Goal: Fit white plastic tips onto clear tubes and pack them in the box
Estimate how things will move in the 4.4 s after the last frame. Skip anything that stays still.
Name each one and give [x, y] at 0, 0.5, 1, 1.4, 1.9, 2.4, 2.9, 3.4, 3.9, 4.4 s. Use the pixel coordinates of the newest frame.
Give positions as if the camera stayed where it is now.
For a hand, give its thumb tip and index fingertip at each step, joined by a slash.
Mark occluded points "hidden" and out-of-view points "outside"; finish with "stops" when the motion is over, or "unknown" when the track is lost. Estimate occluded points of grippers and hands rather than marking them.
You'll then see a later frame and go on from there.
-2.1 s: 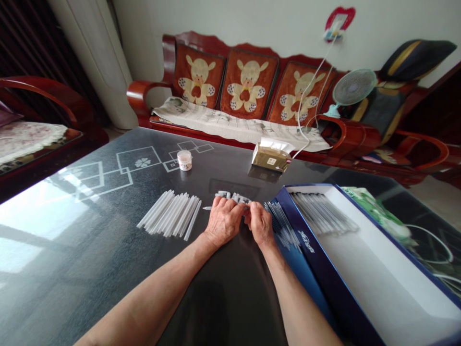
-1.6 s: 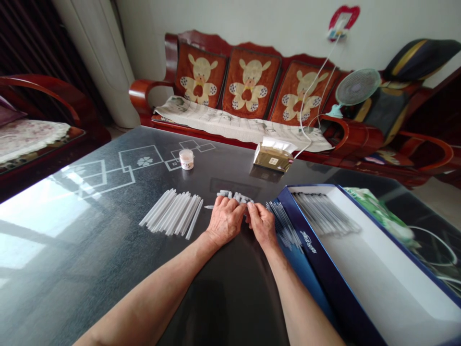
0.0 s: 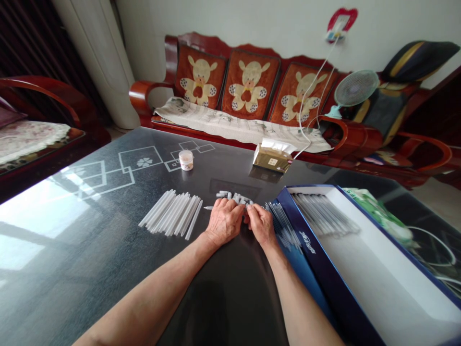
translucent pen tube: [226, 207] [236, 196] [229, 192] [226, 192] [233, 197] [241, 208] [242, 209] [242, 208] [241, 206] [250, 217]
left hand: [242, 212]/[245, 208] [244, 210]/[246, 201] [235, 198]/[234, 192] [228, 197]/[229, 190] [232, 202]/[235, 196] [243, 210]/[245, 202] [243, 211]/[244, 204] [243, 209]/[240, 211] [243, 209]/[240, 205] [250, 218]/[250, 202]
right hand: [248, 205]/[247, 217] [259, 200]/[252, 208] [234, 218]/[235, 220] [259, 208]/[253, 198] [255, 211]/[249, 203] [260, 200]/[261, 194] [257, 202]/[259, 197] [255, 201]/[253, 196] [249, 204]/[252, 198] [264, 218]/[256, 217]

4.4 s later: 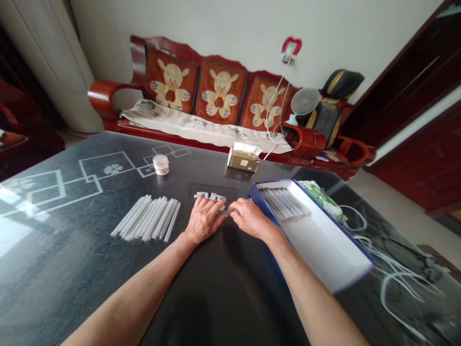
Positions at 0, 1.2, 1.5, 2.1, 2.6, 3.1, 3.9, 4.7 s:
translucent pen tube: hidden hidden hidden [193, 224] [192, 217] [203, 220] [215, 210] [209, 212]
left hand: [225, 213]/[225, 199] [211, 211]/[213, 208] [182, 221]/[186, 213] [192, 224]/[186, 223] [194, 225]/[199, 220] [203, 224]/[205, 218] [224, 214]/[225, 207] [223, 211]/[225, 203]
right hand: [237, 211]/[230, 211] [244, 212]/[239, 209] [230, 229]/[223, 226] [230, 228]/[223, 226] [230, 228]/[223, 226] [231, 228]/[223, 226] [246, 210]/[241, 206] [241, 201]/[241, 193]

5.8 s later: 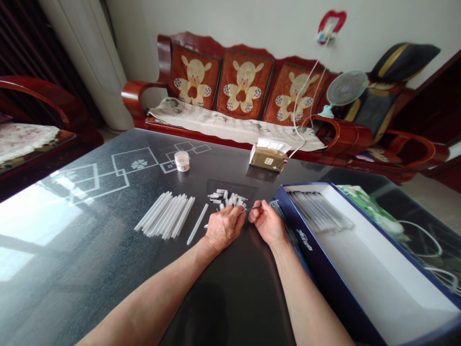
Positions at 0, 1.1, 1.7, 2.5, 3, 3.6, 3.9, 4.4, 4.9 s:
translucent pen tube: [225, 218] [223, 216] [218, 214] [216, 211] [217, 212] [221, 213] stops
left hand: [243, 214]/[243, 209] [241, 213]/[243, 205] [231, 205]/[234, 197] [228, 202]/[231, 193] [229, 203]/[232, 194] [235, 206]/[238, 197] [236, 207]/[239, 200] [238, 211]/[242, 205] [238, 209]/[239, 206]
right hand: [263, 200]/[257, 205] [262, 200]/[262, 200] [252, 207]/[247, 203] [241, 218]/[232, 208] [241, 221]/[235, 217] [250, 204]/[248, 198] [248, 205]/[247, 200] [245, 207]/[244, 202] [244, 208]/[242, 203]

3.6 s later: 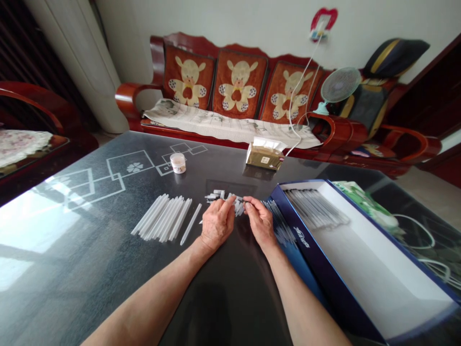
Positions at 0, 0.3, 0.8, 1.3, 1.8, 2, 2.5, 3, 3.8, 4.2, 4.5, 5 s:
translucent pen tube: [218, 213] [218, 213] [219, 214] [219, 214] [221, 211] [222, 211] [222, 211] [222, 211] [222, 211] [221, 211] [233, 196] [225, 194]
left hand: [231, 206]/[234, 197] [233, 208]/[236, 200] [235, 211]/[239, 204] [235, 209]/[236, 205] [238, 212]/[242, 207] [240, 213]/[243, 209] [239, 214]/[242, 211] [240, 214]/[242, 211] [239, 214]/[242, 210] [238, 213]/[241, 211] [236, 208]/[237, 204] [226, 197]/[228, 196]
right hand: [247, 203]/[244, 198] [245, 204]/[244, 199] [242, 207]/[240, 202] [241, 208]/[238, 203] [246, 207]/[243, 212] [247, 206]/[246, 219] [246, 206]/[246, 219] [246, 208]/[245, 218] [247, 206]/[244, 219] [244, 207]/[245, 221] [255, 200]/[247, 207] [230, 218]/[230, 224]

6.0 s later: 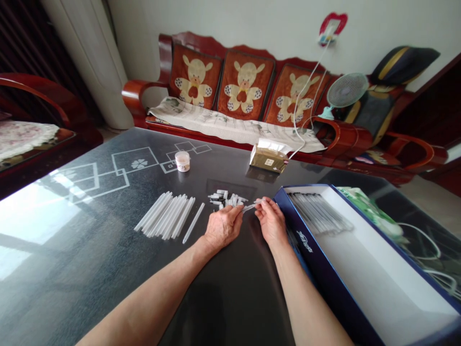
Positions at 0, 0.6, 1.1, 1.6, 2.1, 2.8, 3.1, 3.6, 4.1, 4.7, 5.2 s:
translucent pen tube: [239, 212] [238, 212] [237, 210] [242, 213] [332, 206] hidden hidden hidden hidden hidden hidden
translucent pen tube: [194, 223] [194, 223] [194, 223] [194, 223] [194, 223] [194, 223] [190, 216] [217, 213] [228, 219] [225, 219] [224, 219]
thin pen refill: hidden hidden hidden hidden hidden hidden hidden hidden hidden [267, 204] [249, 210]
translucent pen cap: [257, 203] [250, 206] [246, 207] hidden hidden hidden hidden hidden hidden hidden hidden
left hand: [241, 214]/[244, 207] [241, 213]/[240, 215] [240, 214]/[237, 216] [245, 217]/[245, 211] [232, 207]/[236, 197] [224, 209]/[225, 207] [200, 212]/[201, 215] [225, 217]/[228, 214] [244, 222]/[241, 220] [244, 216]/[245, 209] [244, 215]/[243, 212]
right hand: [262, 201]/[264, 199] [255, 203]/[253, 199] [252, 204]/[250, 202] [250, 217]/[245, 214] [335, 213]/[329, 212] [274, 214]/[267, 210] [250, 227]/[243, 224] [260, 222]/[252, 218] [266, 217]/[266, 223] [266, 203]/[265, 196] [260, 203]/[254, 207]

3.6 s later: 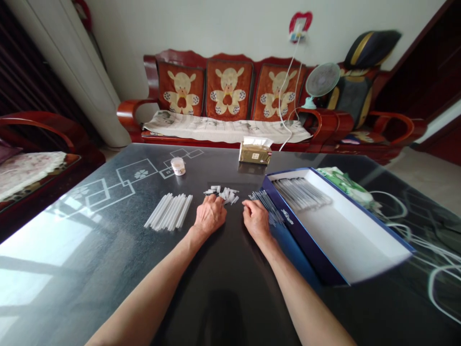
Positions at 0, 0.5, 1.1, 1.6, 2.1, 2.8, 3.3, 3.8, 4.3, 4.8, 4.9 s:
translucent pen tube: [212, 205] [223, 209] [220, 209] [219, 209] [216, 210] [217, 208] [207, 208] [209, 207] [212, 207] stops
thin pen refill: hidden hidden [251, 190] [238, 197] hidden hidden hidden hidden hidden hidden hidden
left hand: [219, 207]/[221, 204] [235, 208]/[234, 207] [234, 203]/[235, 198] [234, 203]/[234, 201] [231, 201]/[231, 204] [229, 202]/[231, 194] [213, 190]/[215, 183] [216, 193]/[219, 186] [224, 197]/[225, 193] [228, 199]/[229, 197] [228, 199]/[229, 197]
right hand: [248, 206]/[242, 204] [256, 202]/[256, 207] [250, 189]/[250, 184] [245, 189]/[242, 195] [246, 188]/[245, 187] [235, 195]/[234, 196] [231, 202]/[225, 202] [233, 206]/[226, 203] [233, 197]/[230, 196] stops

